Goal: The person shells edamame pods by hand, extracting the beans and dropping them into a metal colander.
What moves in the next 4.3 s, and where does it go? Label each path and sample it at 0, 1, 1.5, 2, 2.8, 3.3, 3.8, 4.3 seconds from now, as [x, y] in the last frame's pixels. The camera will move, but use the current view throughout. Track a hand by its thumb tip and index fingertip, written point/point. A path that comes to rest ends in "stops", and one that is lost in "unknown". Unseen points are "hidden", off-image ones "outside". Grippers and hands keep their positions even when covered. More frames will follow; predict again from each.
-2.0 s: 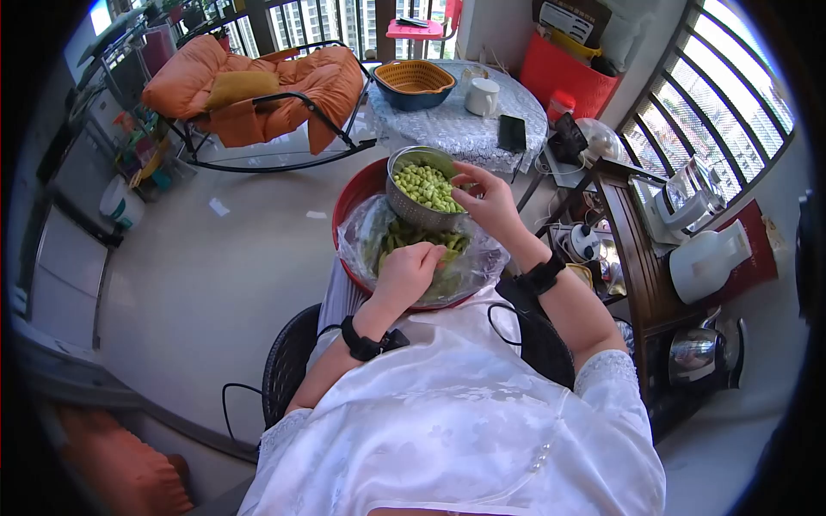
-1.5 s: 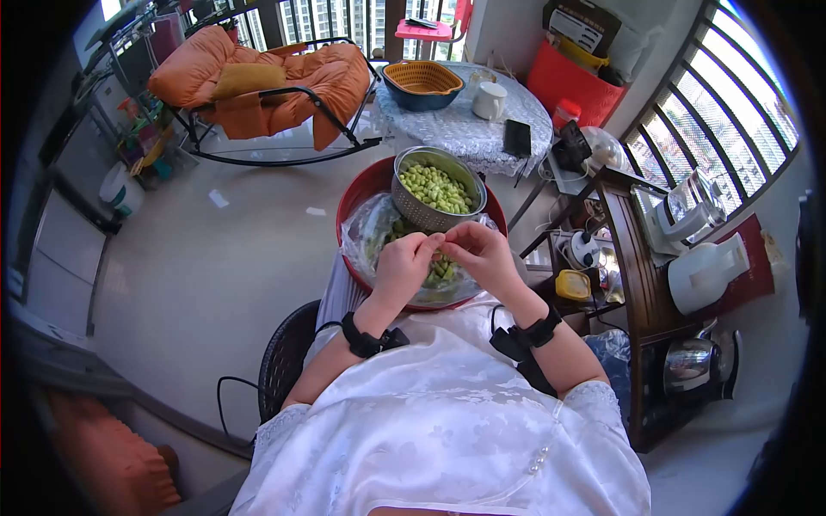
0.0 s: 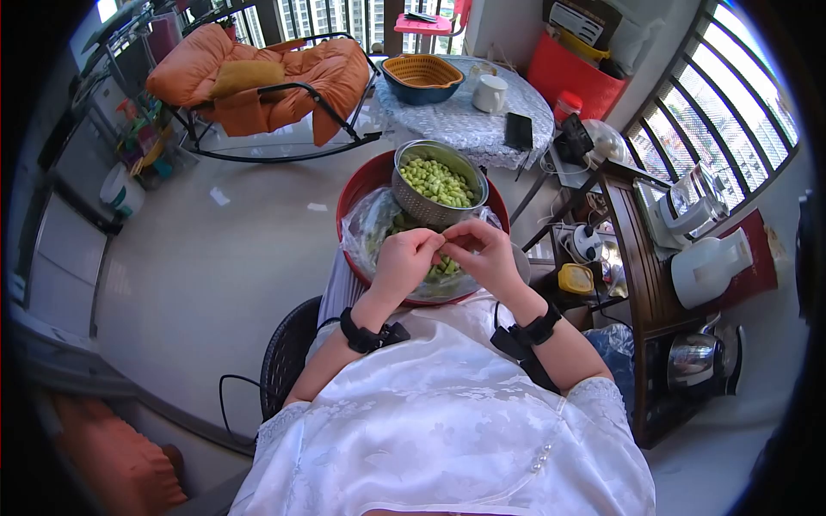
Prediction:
green edamame pod: [441, 240] [448, 244] [535, 224] hidden hidden hidden hidden hidden
green edamame pod: hidden hidden hidden [427, 279] [453, 236] [450, 237] [450, 245] [450, 247]
left hand: [438, 237]/[441, 242] [442, 248]/[443, 236] [422, 291]/[427, 278] [426, 287]/[425, 280] [449, 249]/[446, 241] [448, 250]/[445, 238] [449, 257]/[446, 247] [446, 258]/[446, 250]
right hand: [446, 250]/[447, 239] [460, 250]/[455, 239] [539, 219]/[543, 218] [528, 246]/[535, 244] [469, 238]/[466, 232] [458, 245]/[456, 240] [457, 253]/[460, 252] [454, 252]/[459, 252]

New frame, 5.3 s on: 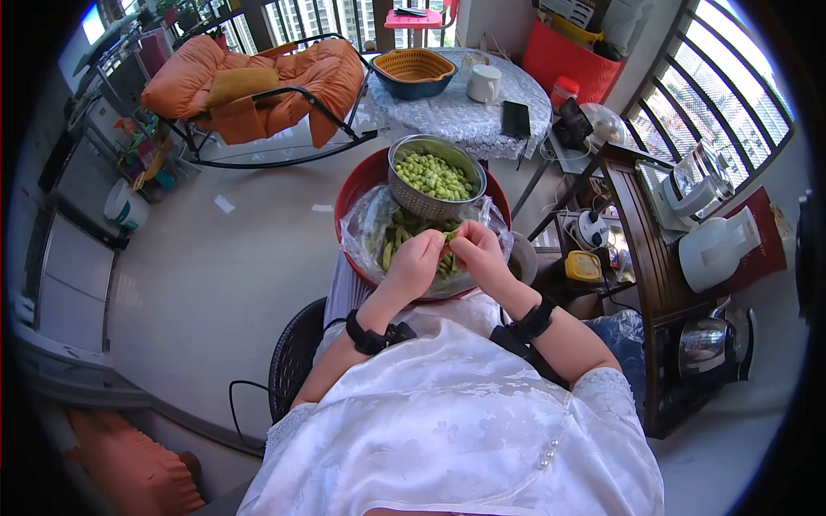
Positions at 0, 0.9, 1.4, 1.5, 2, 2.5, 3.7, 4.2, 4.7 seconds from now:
green edamame pod: [449, 236] [440, 237] [441, 243] [443, 241] [436, 242] [432, 240] [451, 233] [532, 200] hidden
left hand: [440, 236]/[439, 248] [434, 233]/[440, 241] [435, 237]/[441, 249] [434, 236]/[439, 249] [431, 236]/[434, 246] [433, 231]/[434, 245] [446, 242]/[442, 241] [434, 277]/[434, 265] [419, 268]/[423, 259]
right hand: [452, 240]/[457, 241] [443, 235]/[453, 239] [445, 250]/[448, 242] [447, 247]/[448, 237] [446, 247]/[446, 237] [440, 252]/[444, 240] [454, 244]/[451, 229] [542, 198]/[542, 195] [540, 198]/[539, 191]

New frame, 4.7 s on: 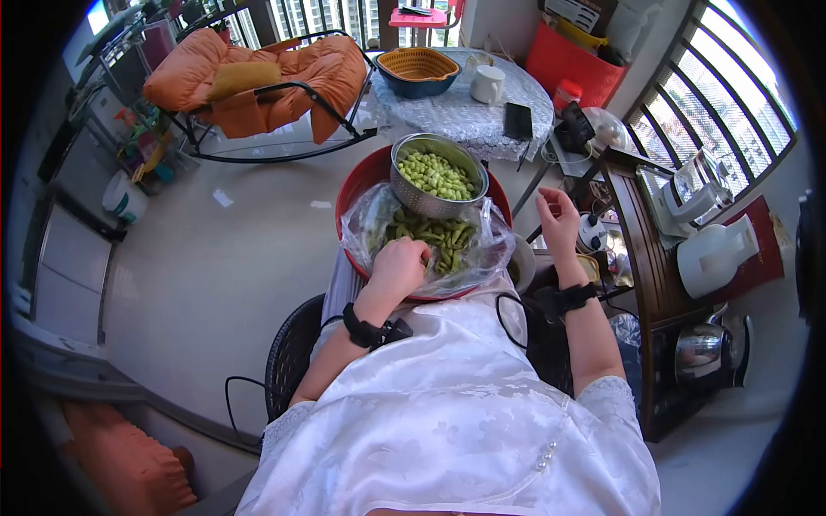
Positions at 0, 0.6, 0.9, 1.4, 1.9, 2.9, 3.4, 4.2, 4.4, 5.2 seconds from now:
green edamame pod: hidden [432, 259] [445, 243] [450, 236] [452, 241] [450, 231] [454, 237] [459, 237] [460, 237] [447, 237]
left hand: [419, 266]/[423, 258] [421, 265]/[423, 260] [439, 246]/[440, 239] [444, 247]/[440, 236] [447, 256]/[442, 251] [444, 243]/[444, 229] [447, 250]/[451, 235] [448, 250]/[454, 237] [448, 250]/[454, 237] [436, 231]/[443, 242]
right hand: [541, 200]/[540, 193] [451, 261]/[447, 256] [448, 253]/[449, 248] [455, 240]/[452, 242] [455, 249]/[453, 250] [460, 232]/[452, 234] [460, 235]/[457, 242] [460, 241]/[464, 244] [461, 241]/[466, 244] [454, 243]/[458, 243]

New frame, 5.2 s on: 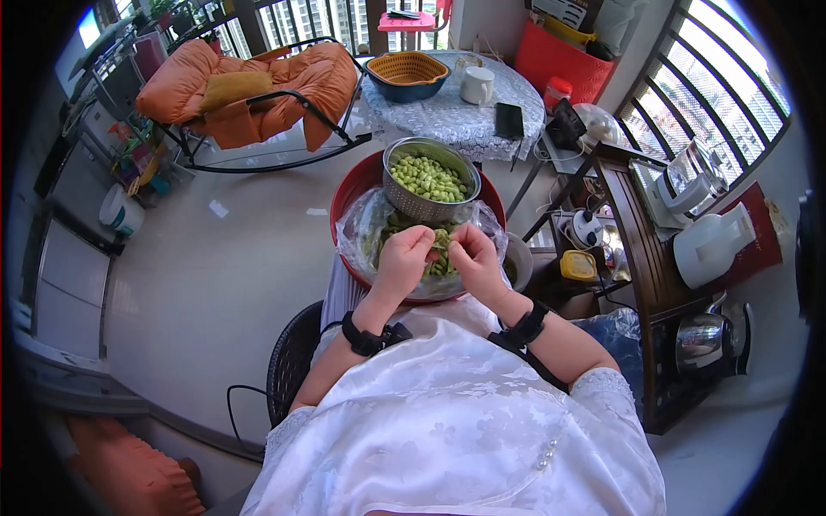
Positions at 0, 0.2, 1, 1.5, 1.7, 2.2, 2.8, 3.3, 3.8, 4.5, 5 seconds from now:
green edamame pod: [441, 239] [441, 238] [440, 240] [444, 244] [446, 237] [458, 227] [445, 237] [445, 236] [445, 247] [442, 245] [438, 239]
left hand: [430, 234]/[437, 244] [429, 233]/[434, 243] [436, 235]/[432, 244] [442, 240]/[435, 248] [443, 238]/[438, 244] [431, 230]/[432, 219] [439, 238]/[438, 234] [439, 237]/[438, 232] [438, 244]/[442, 251] [435, 236]/[441, 249] [431, 235]/[441, 241]
right hand: [448, 244]/[452, 245] [448, 244]/[451, 244] [449, 250]/[447, 241] [451, 252]/[452, 245] [453, 241]/[452, 238] [468, 222]/[452, 221] [454, 235]/[448, 233] [451, 239]/[445, 245] [455, 253]/[454, 249] [451, 248]/[459, 244] [467, 168]/[466, 159]

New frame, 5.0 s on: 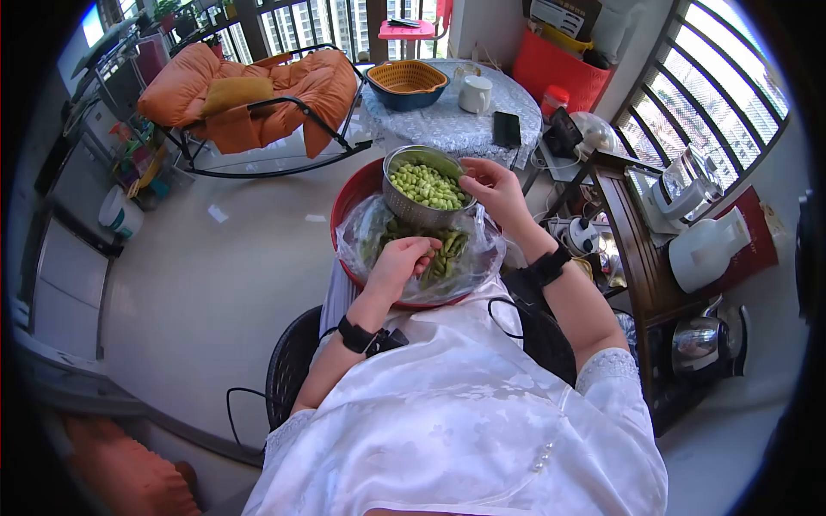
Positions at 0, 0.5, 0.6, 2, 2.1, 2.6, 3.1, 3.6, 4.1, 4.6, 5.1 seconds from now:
left hand: [429, 242]/[440, 247] [438, 247]/[438, 229] [441, 247]/[443, 233] [440, 255]/[440, 249] [441, 257]/[441, 250] [441, 258]/[443, 251] [444, 261]/[441, 252] [445, 266]/[443, 259] [441, 261]/[442, 256] [446, 261]/[441, 251] [440, 256]/[438, 254]
right hand: [465, 176]/[464, 167] [447, 260]/[441, 243] [452, 257]/[448, 246] [456, 256]/[454, 251] [456, 255]/[453, 250] [457, 250]/[451, 249] [455, 255]/[450, 253] [456, 260]/[455, 262] [454, 256]/[455, 258] [455, 253]/[457, 256] [450, 259]/[453, 260]

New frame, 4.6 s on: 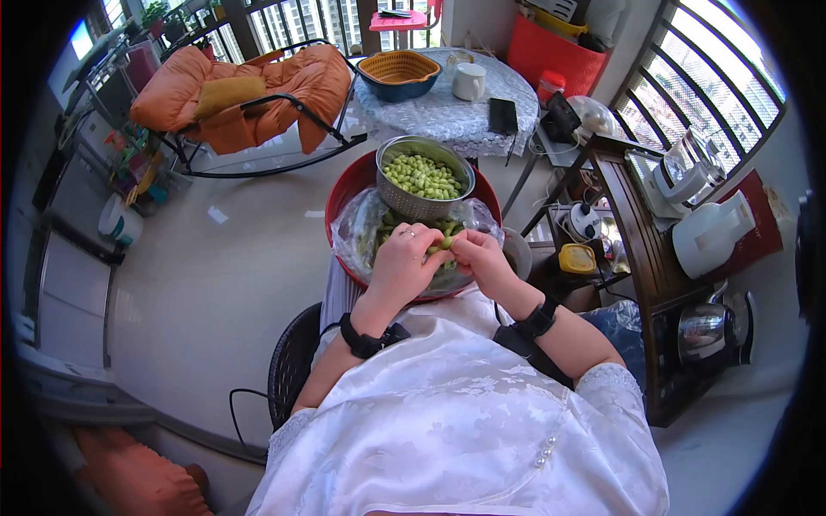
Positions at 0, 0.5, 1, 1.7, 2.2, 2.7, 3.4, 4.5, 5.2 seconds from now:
green edamame pod: [444, 243] [444, 244] [440, 245] [438, 242] [430, 241] [437, 241] [422, 222] [435, 226] [430, 228]
left hand: [443, 253]/[437, 242] [437, 248]/[435, 246] [433, 244]/[438, 253] [437, 242]/[437, 249] [427, 238]/[423, 251] [432, 240]/[423, 249] [418, 230]/[422, 223] [431, 237]/[436, 227] [429, 235]/[433, 239]
right hand: [452, 244]/[454, 247] [447, 250]/[451, 251] [446, 251]/[449, 252] [447, 246]/[439, 241] [433, 253]/[430, 236] [443, 242]/[436, 245] [449, 181]/[447, 168] [444, 229]/[440, 227] [438, 236]/[441, 226]

